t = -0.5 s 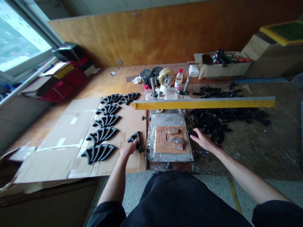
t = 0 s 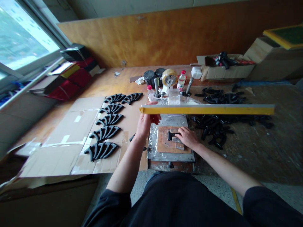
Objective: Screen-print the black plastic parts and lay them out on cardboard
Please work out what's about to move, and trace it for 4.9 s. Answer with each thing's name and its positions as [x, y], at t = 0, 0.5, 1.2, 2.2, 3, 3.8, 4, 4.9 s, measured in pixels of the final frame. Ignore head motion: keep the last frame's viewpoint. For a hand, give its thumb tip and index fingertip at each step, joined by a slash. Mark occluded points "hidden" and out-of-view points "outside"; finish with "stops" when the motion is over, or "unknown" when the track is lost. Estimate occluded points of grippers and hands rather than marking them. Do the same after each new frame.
hinged screen-printing frame with yellow edge: [201, 108] [180, 134] [179, 135] [204, 102] [204, 102] [179, 135] [179, 135] [182, 136]
small ink-covered squeegee: [174, 97] [174, 97] [172, 139] [176, 94] [176, 94] [176, 94] [173, 126] [174, 115]
black plastic handle: [172, 136] hidden hidden [170, 135] [136, 139] [133, 141] stops
left hand: [147, 106]/[159, 109] [159, 138]/[157, 132] [159, 138]/[157, 133] [170, 133]/[174, 138] [140, 134]/[140, 140] [160, 139]/[156, 132] [159, 139]/[157, 133] [156, 132]/[156, 128]
right hand: [178, 133]/[181, 132] [179, 119]/[178, 109] [179, 140]/[173, 141] [174, 138]/[175, 139] [191, 133]/[186, 129] [185, 117]/[186, 107] [174, 128]/[173, 127] [178, 114]/[176, 105]

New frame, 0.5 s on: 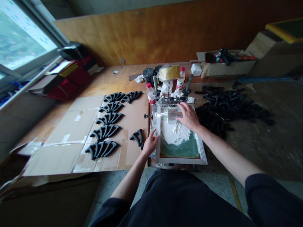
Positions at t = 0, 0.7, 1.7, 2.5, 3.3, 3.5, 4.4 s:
hinged screen-printing frame with yellow edge: [179, 132] [178, 133] [203, 99] [203, 99] [179, 133] [179, 133] [181, 134]
small ink-covered squeegee: [173, 115] [172, 137] [175, 91] [175, 91] [175, 91] [172, 124] [174, 113]
black plastic handle: hidden hidden [169, 133] [136, 138] [133, 139] stops
left hand: [159, 136]/[156, 130] [159, 136]/[156, 131] [170, 131]/[174, 136] [140, 132]/[140, 138] [159, 137]/[156, 130] [159, 137]/[157, 131] [155, 130]/[156, 126]
right hand: [178, 116]/[178, 107] [179, 138]/[173, 139] [173, 136]/[175, 137] [190, 131]/[186, 126] [185, 115]/[186, 105] [173, 126]/[172, 125] [178, 112]/[176, 103]

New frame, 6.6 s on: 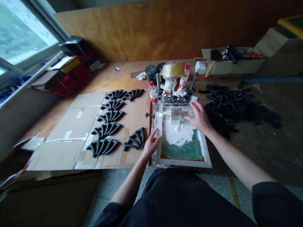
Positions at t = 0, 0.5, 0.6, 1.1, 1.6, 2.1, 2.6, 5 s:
hinged screen-printing frame with yellow edge: [181, 134] [180, 134] [180, 134] [183, 135] [209, 101] [182, 101] stops
small ink-covered squeegee: [176, 115] [178, 141] [176, 136] [177, 114] [178, 90] stops
black plastic handle: [143, 133] [143, 133] [143, 133] [143, 133] [143, 133] [137, 134] [140, 131] [142, 102]
black plastic handle: [139, 135] [139, 135] [139, 135] [139, 135] [139, 135] [139, 135] [137, 134] [137, 103]
black plastic handle: [135, 139] [135, 139] [135, 139] [135, 139] [135, 139] [135, 139] [132, 138] [134, 104]
black plastic handle: [130, 146] [130, 146] [130, 146] [130, 146] [130, 146] [130, 146] [128, 141] [130, 105]
black plastic handle: hidden hidden hidden hidden [175, 133] [126, 150] [123, 147] [126, 106]
left hand: [161, 137]/[157, 130] [160, 137]/[158, 132] [160, 137]/[158, 132] [157, 131]/[157, 127] [152, 109]/[159, 109] [132, 149]/[138, 152] [129, 145]/[130, 151] [145, 128]/[143, 127]
right hand: [189, 116]/[190, 107] [184, 141]/[177, 142] [182, 137]/[176, 138] [180, 112]/[178, 103] [182, 133]/[184, 134] [141, 144]/[142, 143] [138, 140]/[141, 137] [216, 135]/[219, 128]

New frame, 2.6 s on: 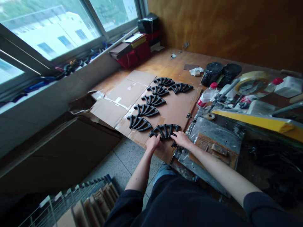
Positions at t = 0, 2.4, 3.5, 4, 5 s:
hinged screen-printing frame with yellow edge: [258, 124] [258, 124] [230, 163] [225, 160] outside
small ink-covered squeegee: [260, 108] [260, 108] [260, 108] [229, 170] [273, 119]
black plastic handle: [177, 129] [188, 100] stops
black plastic handle: [171, 129] [185, 99] stops
black plastic handle: [166, 131] [181, 98] stops
black plastic handle: [160, 131] [177, 98] stops
black plastic handle: [155, 134] [172, 98] stops
black plastic handle: hidden outside hidden hidden [247, 170]
left hand: [160, 135]/[158, 140] [184, 129]/[180, 126] [203, 148]/[199, 139] [198, 146]/[195, 139] [225, 113]/[228, 118]
right hand: [171, 135]/[173, 133] [278, 191]/[288, 185] [261, 152]/[272, 141] [228, 168]/[219, 166] unknown

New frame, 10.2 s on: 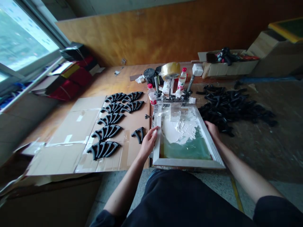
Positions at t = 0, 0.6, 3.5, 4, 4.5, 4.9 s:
hinged screen-printing frame with yellow edge: [183, 134] [180, 135] [165, 115] [202, 105] [185, 136] [180, 135]
small ink-covered squeegee: [175, 113] [175, 139] [176, 94] [176, 94] [176, 94] [173, 128]
black plastic handle: hidden hidden [196, 126] [173, 135] hidden hidden
left hand: [156, 131]/[158, 128] [160, 137]/[158, 132] unknown
right hand: [196, 125]/[196, 122] [180, 138]/[177, 140] [195, 131]/[192, 125] [172, 137]/[169, 132] [201, 116]/[199, 113] [175, 130]/[174, 130]

